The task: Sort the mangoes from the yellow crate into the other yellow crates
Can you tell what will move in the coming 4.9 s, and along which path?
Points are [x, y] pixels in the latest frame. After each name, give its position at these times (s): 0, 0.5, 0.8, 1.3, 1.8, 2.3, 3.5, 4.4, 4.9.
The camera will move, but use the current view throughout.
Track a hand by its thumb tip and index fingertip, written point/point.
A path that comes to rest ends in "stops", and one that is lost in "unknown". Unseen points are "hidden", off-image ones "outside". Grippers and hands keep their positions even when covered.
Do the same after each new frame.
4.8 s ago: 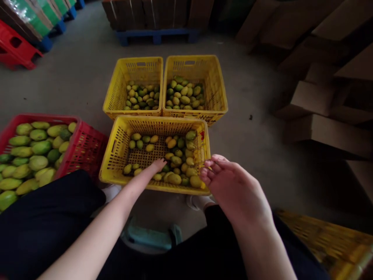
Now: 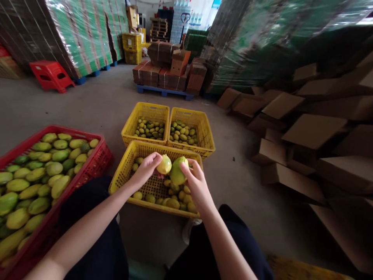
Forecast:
large green-yellow mango: [179, 170] [180, 173] [184, 163] [184, 160] [173, 171] [175, 171] [174, 175] [176, 174] [177, 175]
small yellow mango: [164, 164] [165, 165] [168, 159] [168, 158] [161, 163] [155, 165] [156, 164] stops
left hand: [163, 156]/[166, 161] [165, 153]/[168, 165] [170, 163]/[167, 152] [167, 161]/[165, 150] [167, 162]/[159, 157] [154, 156]/[161, 159] [156, 153]/[159, 158] [157, 156]/[157, 157] [155, 154]/[159, 154]
right hand: [179, 163]/[180, 162] [180, 159]/[170, 169] [183, 161]/[188, 158] [179, 165]/[188, 154] [173, 163]/[174, 166] [179, 158]/[176, 161] [175, 161]/[173, 164] stops

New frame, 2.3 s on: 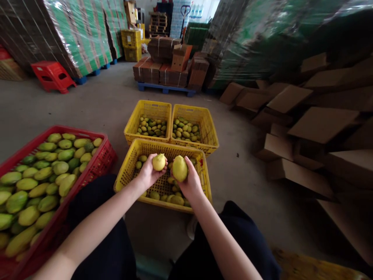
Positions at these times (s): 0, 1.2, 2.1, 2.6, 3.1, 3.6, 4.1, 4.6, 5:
large green-yellow mango: [180, 168] [178, 172] [180, 171] [181, 173] [176, 174] [179, 172] [181, 171] [177, 176] [177, 180]
left hand: [158, 154]/[165, 157] [159, 150]/[163, 156] [161, 154]/[161, 155] [158, 152]/[162, 152] [156, 149]/[162, 154] [159, 150]/[162, 154] [158, 149]/[164, 152] [159, 152]/[163, 166] [159, 154]/[164, 169]
right hand: [183, 155]/[180, 159] [179, 158]/[177, 161] [182, 161]/[179, 162] [182, 159]/[179, 163] [183, 161]/[176, 164] [180, 161]/[177, 163] [184, 160]/[176, 159] [179, 164]/[172, 167] [178, 166]/[169, 172]

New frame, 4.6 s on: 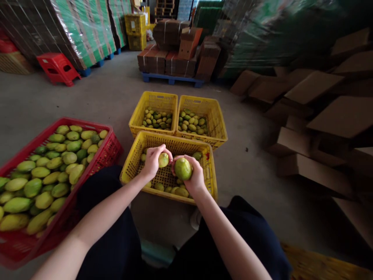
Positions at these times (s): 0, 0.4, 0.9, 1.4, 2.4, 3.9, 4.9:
large green-yellow mango: [183, 169] [184, 173] [183, 162] [184, 161] [194, 151] [183, 154] [189, 151]
small yellow mango: [163, 159] [162, 162] [163, 147] [167, 151] [176, 150] [170, 146] [172, 146]
left hand: [165, 144]/[169, 158] [165, 146]/[170, 161] [159, 144]/[169, 143] [166, 146]/[171, 149] [180, 160]/[178, 141] [169, 144]/[170, 145] [173, 147]/[173, 140]
right hand: [185, 156]/[178, 160] [185, 159]/[176, 164] [187, 156]/[178, 155] [188, 155]/[177, 156] [186, 159]/[196, 141] [189, 153]/[186, 150] [184, 159]/[195, 147]

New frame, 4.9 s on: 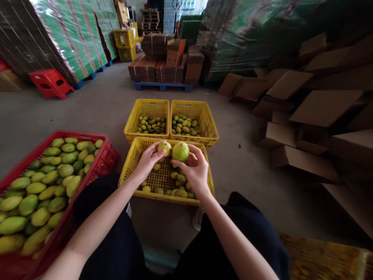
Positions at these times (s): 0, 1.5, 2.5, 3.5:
large green-yellow mango: [181, 152] [198, 165] [174, 219] hidden
small yellow mango: [164, 148] [165, 157] hidden hidden
left hand: [165, 149]/[165, 142] [164, 157]/[167, 164] [148, 173]/[147, 166] [142, 177]/[140, 172]
right hand: [176, 159]/[185, 147] [198, 152]/[193, 155] [167, 196]/[173, 197] [177, 187]/[175, 177]

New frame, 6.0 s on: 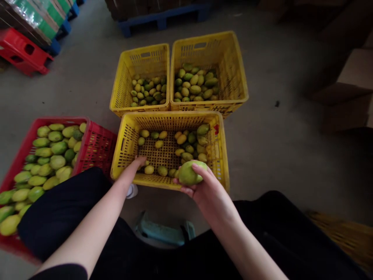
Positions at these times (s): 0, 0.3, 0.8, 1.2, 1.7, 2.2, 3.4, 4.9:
large green mango: [192, 173] [189, 174] [167, 166] [161, 159] [160, 156] [162, 161] [165, 172] [176, 164]
small yellow-green mango: hidden [159, 132] [137, 160] [137, 152] [132, 154] [138, 153] [139, 149] [134, 154]
right hand: [191, 162]/[191, 162] [189, 164]/[184, 163] [151, 179]/[167, 148] [146, 173]/[166, 146] [149, 169]/[164, 143] [162, 151]/[159, 151] [163, 150]/[157, 155] [175, 149]/[174, 151]

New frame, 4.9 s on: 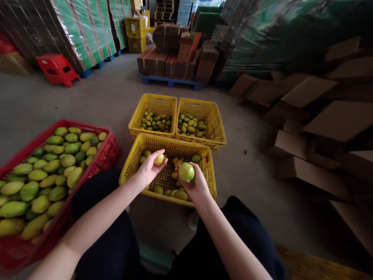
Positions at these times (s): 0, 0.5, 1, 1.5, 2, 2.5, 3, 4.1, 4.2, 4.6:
large green mango: [186, 172] [184, 168] [184, 167] [181, 168] [182, 168] [188, 159] [190, 157] [181, 157] [180, 157] [180, 160]
small yellow-green mango: [159, 159] [160, 157] [162, 157] [165, 155] [166, 153] [174, 152] [174, 151] [169, 148] stops
left hand: [161, 149]/[161, 151] [158, 151]/[166, 152] [160, 151]/[164, 153] [164, 152]/[166, 153] [167, 151]/[168, 151] [176, 160]/[172, 145] [172, 158]/[171, 146] [167, 150]/[168, 143] [169, 153]/[168, 144] [169, 152]/[168, 146]
right hand: [187, 161]/[186, 163] [186, 161]/[184, 160] [187, 159]/[183, 160] [183, 160]/[182, 162] [183, 160]/[185, 160] [181, 165]/[198, 152] [186, 165]/[195, 150] [179, 164]/[187, 151] [180, 163]/[185, 151] [180, 162]/[180, 154]

